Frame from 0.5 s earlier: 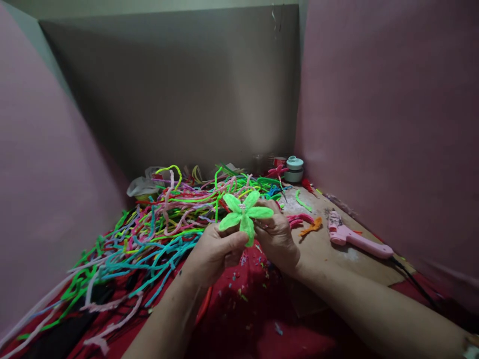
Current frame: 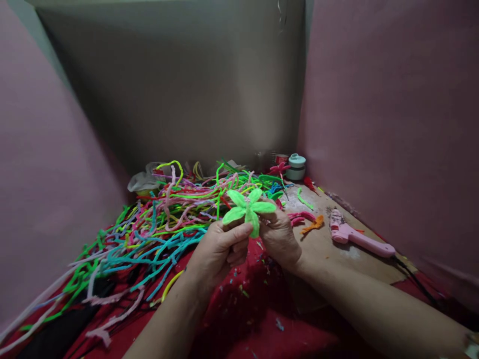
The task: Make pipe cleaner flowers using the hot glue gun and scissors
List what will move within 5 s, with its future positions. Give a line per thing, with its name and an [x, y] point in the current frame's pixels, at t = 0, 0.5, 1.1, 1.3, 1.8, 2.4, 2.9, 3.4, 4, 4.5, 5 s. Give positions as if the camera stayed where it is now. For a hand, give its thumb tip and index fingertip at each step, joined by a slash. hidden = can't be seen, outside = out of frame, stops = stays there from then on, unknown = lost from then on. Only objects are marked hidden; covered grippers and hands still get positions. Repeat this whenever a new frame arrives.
light green pipe cleaner flower: [249, 210] [255, 199] [252, 205] [248, 204] [246, 200] [249, 203] [249, 200] [248, 200] [250, 202] [249, 200] [241, 213]
left hand: [254, 226]/[241, 238] [247, 219]/[242, 217] [245, 226]/[248, 230] [243, 224]/[242, 234] [248, 222]/[245, 229] [239, 226]/[242, 235] [247, 220]/[241, 236] [248, 223]/[247, 231] [244, 226]/[246, 230] [249, 220]/[246, 231] [242, 240]/[235, 255]
right hand: [247, 217]/[242, 220] [251, 208]/[249, 211] [243, 216]/[240, 214] [242, 220]/[241, 215] [246, 216]/[243, 218] [244, 217]/[243, 217] [244, 216]/[239, 213] [247, 217]/[244, 217] [245, 215]/[245, 218] [246, 215]/[249, 225] [239, 233]/[248, 240]

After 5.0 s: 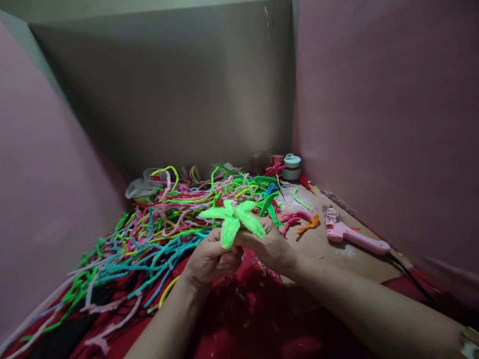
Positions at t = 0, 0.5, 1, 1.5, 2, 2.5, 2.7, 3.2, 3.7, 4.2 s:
light green pipe cleaner flower: [233, 216] [240, 206] [241, 213] [241, 213] [251, 202] [252, 209] [250, 210] stops
left hand: [234, 244]/[229, 258] [237, 224]/[244, 225] [223, 220]/[232, 240] [233, 229]/[236, 237] [246, 227]/[241, 217] [244, 232]/[243, 234] [241, 229]/[244, 237] [244, 224]/[244, 234] [243, 225]/[243, 236] [237, 233]/[242, 236]
right hand: [229, 237]/[240, 244] [236, 222]/[237, 225] [240, 227]/[236, 228] [239, 227]/[237, 228] [245, 211]/[246, 217] [242, 220]/[244, 217] [239, 222]/[241, 223] stops

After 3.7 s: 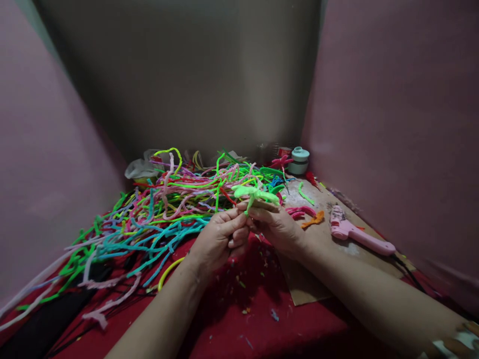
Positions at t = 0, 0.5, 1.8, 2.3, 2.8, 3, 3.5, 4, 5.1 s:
left hand: [250, 214]/[249, 225] [241, 222]/[245, 226] [248, 209]/[250, 225] [247, 218]/[246, 234] [243, 208]/[243, 211] [224, 197]/[219, 194] [214, 199]/[211, 195] [198, 185]/[194, 185] [240, 220]/[246, 224]
right hand: [249, 211]/[241, 208] [247, 211]/[243, 210] [250, 209]/[247, 209] [248, 210]/[245, 210] [253, 204]/[252, 205] [250, 209]/[248, 211] [247, 212]/[245, 216] stops

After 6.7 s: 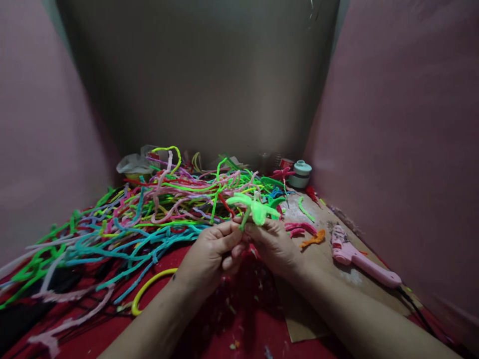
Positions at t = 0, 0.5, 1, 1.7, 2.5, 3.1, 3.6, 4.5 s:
light green pipe cleaner flower: [253, 209] [253, 210] [254, 212] [250, 219] [249, 209] [256, 206] stops
left hand: [245, 229]/[242, 243] [249, 239]/[246, 246] [243, 236]/[244, 245] [248, 238]/[241, 259] [243, 235]/[240, 247] [243, 229]/[245, 249] [244, 240]/[238, 247] [246, 230]/[241, 246]
right hand: [246, 227]/[244, 233] [247, 228]/[250, 234] [248, 225]/[250, 235] [251, 232]/[250, 236] [246, 234]/[241, 234] [250, 229]/[246, 225] [246, 229]/[247, 226] [246, 225]/[235, 223]

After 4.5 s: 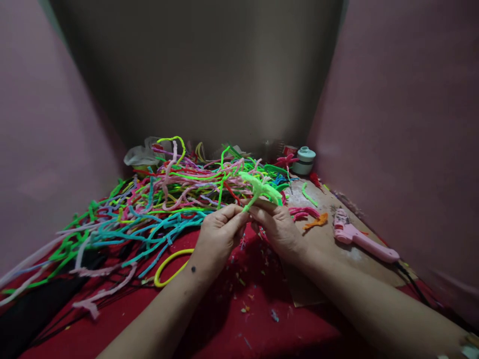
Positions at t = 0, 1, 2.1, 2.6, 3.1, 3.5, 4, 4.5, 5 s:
left hand: [252, 212]/[247, 227] [246, 220]/[252, 224] [252, 215]/[250, 230] [245, 218]/[247, 226] [249, 213]/[245, 226] [249, 214]/[249, 222] [247, 207]/[251, 222] [225, 197]/[233, 200] [215, 195]/[230, 194]
right hand: [251, 208]/[241, 207] [250, 212]/[247, 208] [253, 208]/[253, 212] [250, 211]/[249, 214] [251, 210]/[249, 216] [254, 210]/[248, 216] [258, 205]/[251, 209] [271, 203]/[258, 204] [274, 210]/[259, 213]

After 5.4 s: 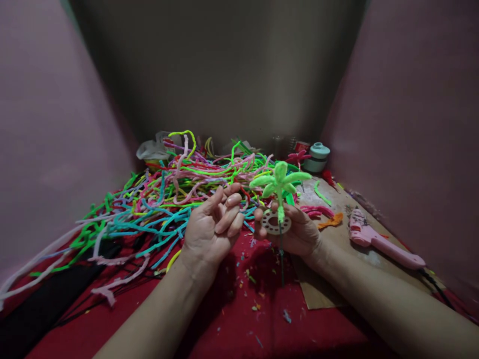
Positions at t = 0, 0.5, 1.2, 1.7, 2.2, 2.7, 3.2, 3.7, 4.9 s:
left hand: [222, 189]/[239, 188] [217, 191]/[233, 187] [216, 191]/[234, 188] [265, 213]/[261, 207] [257, 219]/[262, 225] [264, 211]/[264, 221] [268, 212]/[266, 220] [261, 214]/[263, 221] [261, 218]/[261, 223]
right hand: [286, 208]/[273, 210] [284, 210]/[270, 213] [282, 210]/[270, 213] [273, 201]/[269, 201] [264, 210]/[260, 206] [265, 208]/[255, 203] [267, 210]/[263, 215] [262, 213]/[257, 205] [265, 208]/[257, 204]

